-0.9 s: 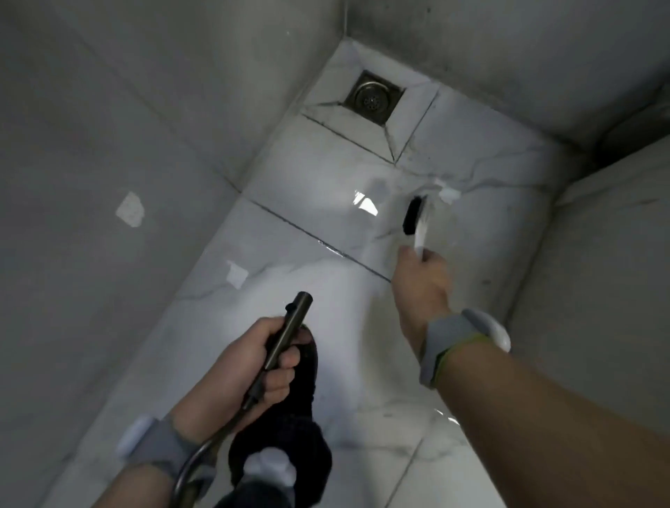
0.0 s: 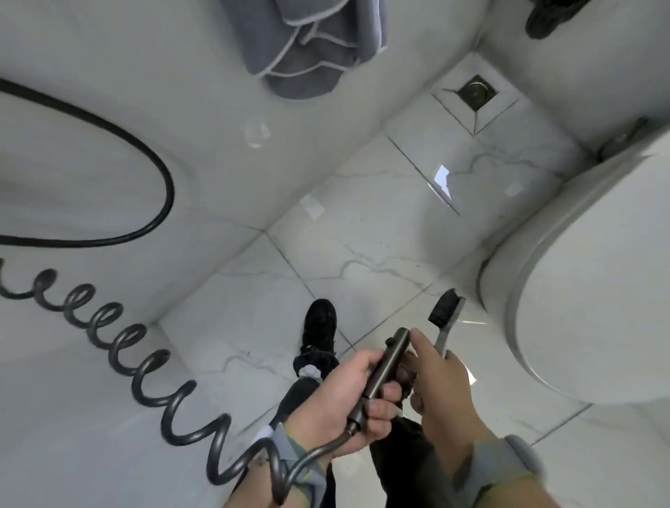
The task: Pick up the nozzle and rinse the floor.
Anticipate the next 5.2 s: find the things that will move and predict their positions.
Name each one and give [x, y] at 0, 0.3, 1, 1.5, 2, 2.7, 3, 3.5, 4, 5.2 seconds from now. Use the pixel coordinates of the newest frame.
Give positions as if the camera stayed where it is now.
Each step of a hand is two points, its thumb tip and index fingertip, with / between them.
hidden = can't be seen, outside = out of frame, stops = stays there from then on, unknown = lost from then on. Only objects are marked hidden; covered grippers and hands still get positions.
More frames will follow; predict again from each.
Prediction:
dark metal spray nozzle with coiled hose: [379, 377] [302, 463] outside hidden outside outside outside outside outside hidden
white scrub brush with black bristles: [445, 327] [408, 349] hidden hidden hidden hidden hidden outside hidden hidden
left hand: [390, 353]/[404, 377] [327, 402]/[348, 449] outside unknown
right hand: [411, 331]/[410, 353] [353, 367]/[353, 387] outside unknown

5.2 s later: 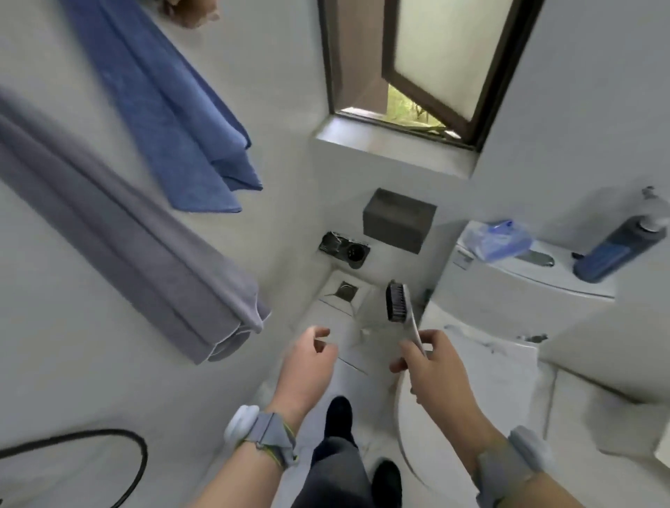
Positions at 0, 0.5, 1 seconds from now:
white scrub brush with black bristles: [407, 319] [428, 271] [397, 196]
left hand: [328, 346]/[329, 330] [368, 270]/[369, 268] [373, 225]/[374, 210]
right hand: [404, 342]/[406, 339] [432, 281]/[427, 288] [407, 205]/[408, 208]

